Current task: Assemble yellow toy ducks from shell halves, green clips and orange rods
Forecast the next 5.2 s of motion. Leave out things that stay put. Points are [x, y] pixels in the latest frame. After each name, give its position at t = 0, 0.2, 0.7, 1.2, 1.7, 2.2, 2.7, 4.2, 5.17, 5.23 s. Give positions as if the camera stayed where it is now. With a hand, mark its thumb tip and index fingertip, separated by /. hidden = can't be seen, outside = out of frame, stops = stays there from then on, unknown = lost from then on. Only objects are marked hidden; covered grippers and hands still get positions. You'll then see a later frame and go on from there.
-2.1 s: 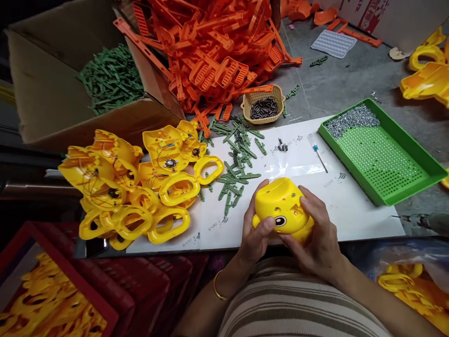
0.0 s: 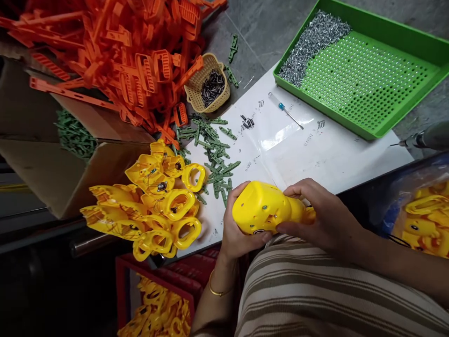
assembled yellow toy duck: [268, 210] [269, 216] [270, 217] [272, 220] [272, 220] [272, 215] [271, 220] [282, 168] [240, 143] [243, 129]
left hand: [272, 237]/[248, 186] [274, 245]/[247, 189] [276, 245]/[247, 190] [280, 255]/[251, 193] [278, 260]/[256, 193] [281, 249]/[254, 191] [279, 260]/[256, 194] [263, 174]/[257, 143] [253, 171]/[251, 156] [260, 176]/[259, 159]
right hand: [275, 225]/[285, 199] [278, 231]/[288, 204] [280, 235]/[289, 203] [280, 242]/[295, 212] [281, 242]/[301, 209] [276, 235]/[292, 204] [278, 241]/[298, 210] [281, 166]/[275, 164] [268, 150]/[281, 171] [274, 143]/[282, 167]

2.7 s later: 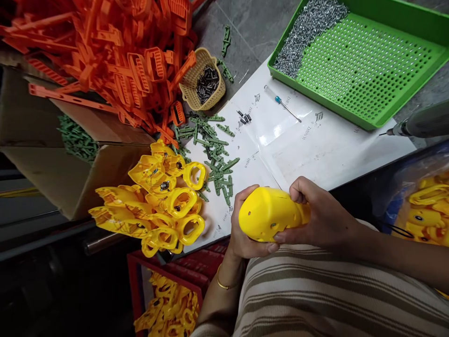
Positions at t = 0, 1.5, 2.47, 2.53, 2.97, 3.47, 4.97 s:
assembled yellow toy duck: [270, 214] [285, 158] [249, 130] [251, 115] [250, 109] [272, 181] [270, 150]
left hand: [278, 253]/[254, 189] [259, 170]/[253, 138] [249, 167]/[248, 151] [256, 172]/[256, 155] [260, 176]/[262, 163] [237, 205]/[220, 165] [279, 184]/[266, 168]
right hand: [277, 235]/[297, 204] [277, 160]/[272, 159] [264, 145]/[279, 166] [270, 137]/[280, 162] [267, 126]/[278, 151] [273, 137]/[252, 137] [273, 119]/[263, 130]

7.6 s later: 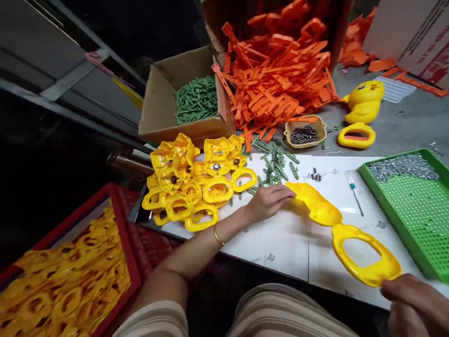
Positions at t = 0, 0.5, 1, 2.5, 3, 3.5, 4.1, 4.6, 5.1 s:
plain yellow duck shell half: [324, 212] [321, 242] [326, 243] [326, 243] [326, 243] [325, 251] [328, 254] [319, 252] [330, 245]
green plastic clip: hidden hidden hidden [326, 203] [326, 206] [322, 212] [319, 214] [319, 207] [324, 202]
green plastic clip: hidden hidden hidden hidden [293, 168] [297, 208] [304, 214] [306, 204] [310, 202]
left hand: [291, 201]/[298, 198] [298, 224]/[304, 218] [268, 176]/[271, 173] [304, 177]/[300, 176] [301, 170]/[297, 165] [306, 213]/[309, 210] [306, 215]/[310, 210] [308, 204]/[304, 189] [258, 102]/[260, 109]

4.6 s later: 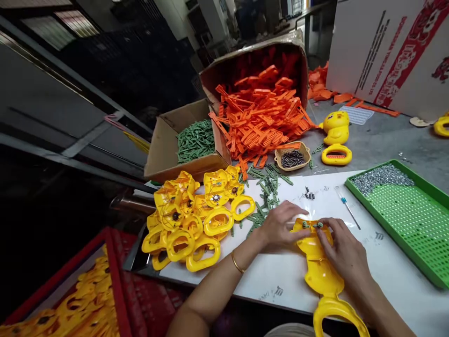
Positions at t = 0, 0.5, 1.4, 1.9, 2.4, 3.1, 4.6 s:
plain yellow duck shell half: [321, 271] [327, 261] [327, 261] [327, 261] [329, 255] [328, 252] [328, 260]
orange rod with ribbed handle: hidden hidden [320, 212] [368, 238] [348, 268] [341, 257] [330, 273]
left hand: [307, 224]/[301, 210] [250, 138]/[253, 142] [280, 215]/[283, 231] [359, 286]/[343, 263] [312, 227]/[313, 214] [310, 226]/[313, 214] [314, 235]/[310, 216]
right hand: [319, 230]/[320, 226] [334, 235]/[331, 223] [325, 226]/[305, 204] [359, 241]/[360, 210] [342, 269]/[334, 250] [335, 254]/[327, 238] [316, 194]/[314, 192]

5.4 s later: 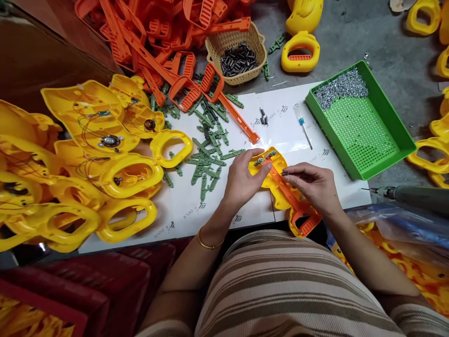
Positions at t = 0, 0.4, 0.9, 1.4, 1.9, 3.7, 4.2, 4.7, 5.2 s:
plain yellow duck shell half: [283, 189] [280, 190] [276, 185] [276, 187] [264, 191] [245, 200] [274, 205] [270, 206] [252, 200]
yellow duck shell half with wires and speaker: [105, 136] [105, 136] [105, 136] [105, 136] [105, 136] [285, 176] [292, 174] [285, 172] [283, 173]
green plastic clip: [271, 154] [272, 154] [268, 157] [268, 162] [256, 160] [244, 148] [279, 152] [273, 157] [263, 154]
green plastic clip: [260, 161] [260, 161] [256, 164] [259, 173] [246, 173] [226, 151] [256, 153] [250, 159] [239, 156]
orange rod with ribbed handle: [288, 194] [290, 195] [286, 190] [291, 189] [275, 191] [246, 202] [268, 206] [265, 205] [257, 202]
small dark metal spring: [285, 173] [277, 172] [270, 168] [262, 168] hidden hidden hidden hidden hidden
left hand: [268, 164]/[264, 154] [268, 164]/[265, 154] [264, 170]/[261, 155] [263, 178]/[264, 159] [255, 175]/[249, 157] [223, 173]/[253, 164] [235, 163]/[275, 155] [252, 161]/[274, 149] [205, 159]/[228, 144]
right hand: [283, 179]/[283, 172] [279, 175]/[276, 171] [271, 171]/[269, 165] [267, 171]/[261, 170] [276, 176]/[273, 164] [302, 202]/[286, 178] [282, 192]/[297, 147] [274, 186]/[287, 150] [286, 196]/[285, 157]

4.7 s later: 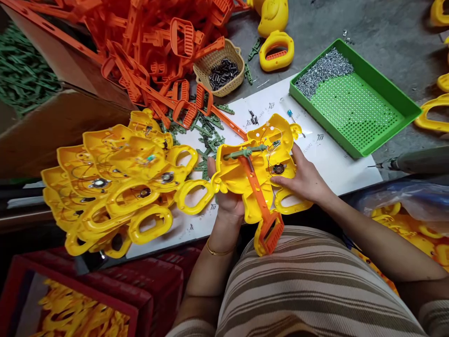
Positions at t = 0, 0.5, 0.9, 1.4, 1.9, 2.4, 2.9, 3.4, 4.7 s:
plain yellow duck shell half: [249, 189] [246, 190] [248, 193] [245, 191] [247, 193] [251, 196] [249, 197] [243, 196] [256, 193]
yellow duck shell half with wires and speaker: [279, 163] [275, 164] [274, 165] [274, 167] [276, 167] [276, 166] [279, 165] [291, 175] [244, 183]
green plastic clip: [257, 149] [252, 149] [257, 151] [246, 152] [247, 153] [256, 154] [246, 155] [239, 160] hidden
green plastic clip: [236, 154] [231, 155] [237, 158] [229, 157] [229, 159] [237, 160] [228, 162] [224, 169] hidden
orange rod with ribbed handle: [258, 194] [256, 195] [257, 198] [254, 196] [255, 199] [259, 200] [257, 202] [252, 201] hidden
left hand: [236, 156]/[261, 143] [201, 162]/[221, 146] [203, 162]/[223, 147] [201, 162]/[227, 147] [210, 161]/[237, 153] [211, 163]/[246, 154] [205, 167]/[226, 157] [205, 171]/[232, 158] [220, 167]/[238, 149]
right hand: [272, 178]/[280, 142] [282, 185]/[278, 150] [280, 186]/[275, 163] [280, 186]/[277, 152] [274, 177]/[275, 146] [271, 179]/[276, 141] [292, 150]/[267, 154] [299, 167]/[280, 162] [259, 195]/[255, 160]

